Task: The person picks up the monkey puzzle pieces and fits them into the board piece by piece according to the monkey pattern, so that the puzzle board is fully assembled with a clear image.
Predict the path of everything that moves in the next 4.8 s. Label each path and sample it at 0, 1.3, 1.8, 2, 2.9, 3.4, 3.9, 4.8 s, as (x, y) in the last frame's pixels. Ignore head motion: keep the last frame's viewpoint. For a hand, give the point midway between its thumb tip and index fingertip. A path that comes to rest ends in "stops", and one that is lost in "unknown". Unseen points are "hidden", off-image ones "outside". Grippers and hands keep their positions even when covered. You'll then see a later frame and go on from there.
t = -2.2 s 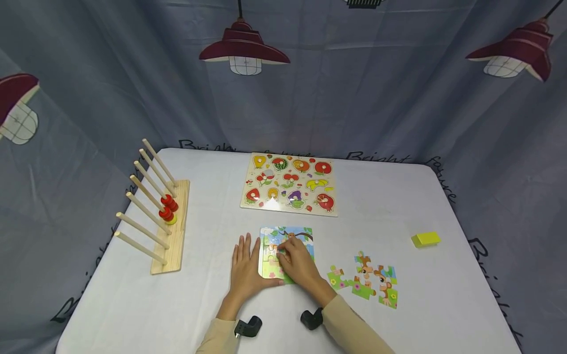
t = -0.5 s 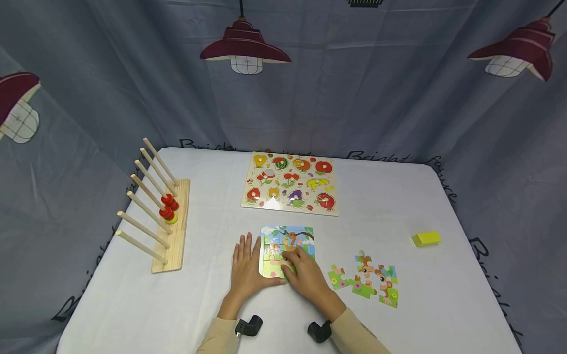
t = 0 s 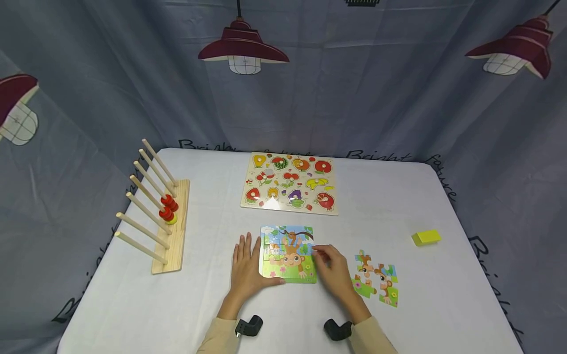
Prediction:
puzzle piece with monkey body and eye: (365, 264) (365, 263) (365, 263) (365, 263) (364, 264) (342, 259) (298, 257) (289, 254)
right hand: (319, 252) (373, 260) (372, 265) (372, 265) (378, 259) (353, 251) (306, 253) (295, 249)

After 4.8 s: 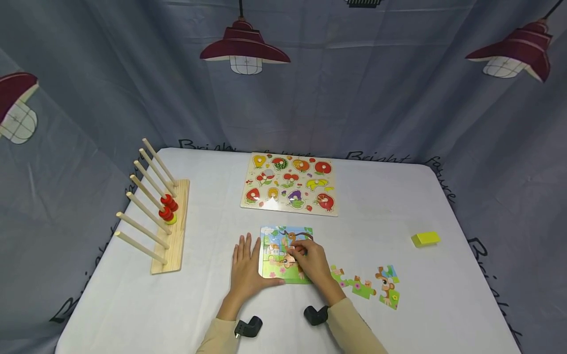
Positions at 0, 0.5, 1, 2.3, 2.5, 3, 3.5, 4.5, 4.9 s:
right hand: (295, 250) (295, 254) (288, 271) (288, 274) (290, 276) (289, 275) (288, 274) (336, 258) (391, 257)

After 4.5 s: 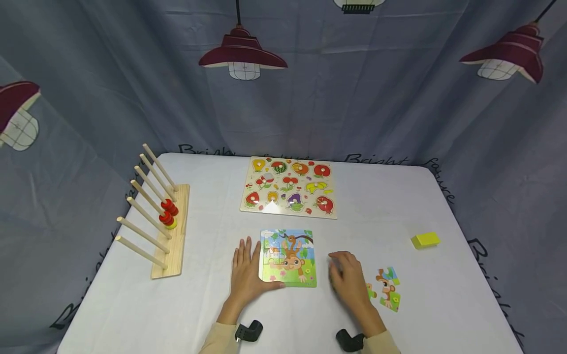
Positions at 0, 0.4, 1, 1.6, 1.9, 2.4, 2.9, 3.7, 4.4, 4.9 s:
blue puzzle piece with monkey eye and leaf: (388, 277) (388, 277) (388, 277) (387, 276) (387, 275) (386, 276) (386, 276) (359, 264) (311, 260) (304, 257)
right hand: (336, 260) (391, 259) (404, 272) (395, 274) (395, 274) (396, 275) (400, 274) (375, 260) (325, 256) (314, 253)

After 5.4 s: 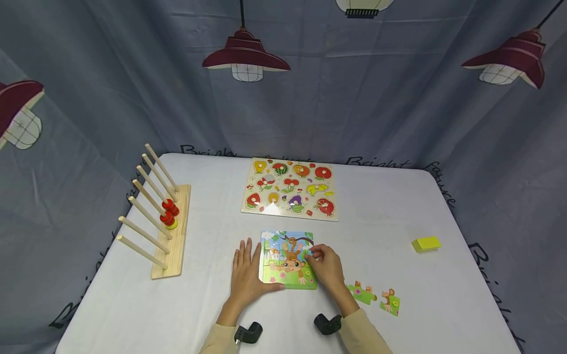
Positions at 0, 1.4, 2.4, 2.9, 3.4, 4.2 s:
right hand: (314, 254) (300, 273) (300, 275) (316, 273) (344, 272) (346, 277)

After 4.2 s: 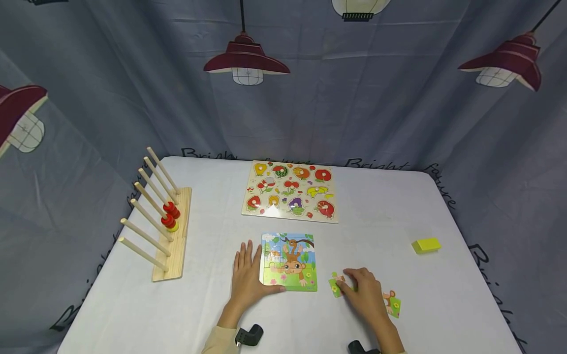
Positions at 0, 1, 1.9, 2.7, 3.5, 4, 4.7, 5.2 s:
green corner puzzle piece with flowers: (338, 286) (339, 287) (339, 286) (328, 281) (288, 274) (275, 272) stops
right hand: (346, 278) (344, 287) (345, 287) (339, 276) (300, 271) (285, 269) (283, 272) (282, 276)

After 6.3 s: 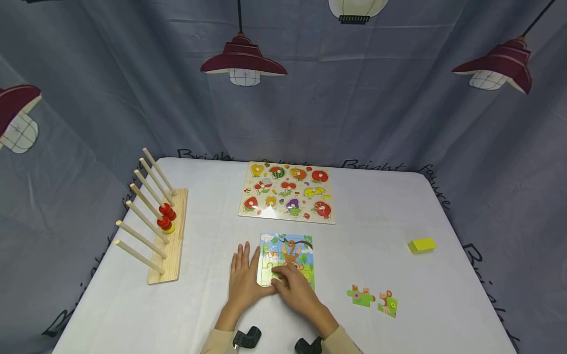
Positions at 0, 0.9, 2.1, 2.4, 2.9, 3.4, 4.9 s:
green edge puzzle piece with pink flower: (361, 297) (361, 297) (362, 297) (361, 295) (352, 292) (318, 285) (287, 280)
right hand: (277, 277) (367, 275) (368, 297) (367, 295) (360, 285) (333, 277) (297, 272)

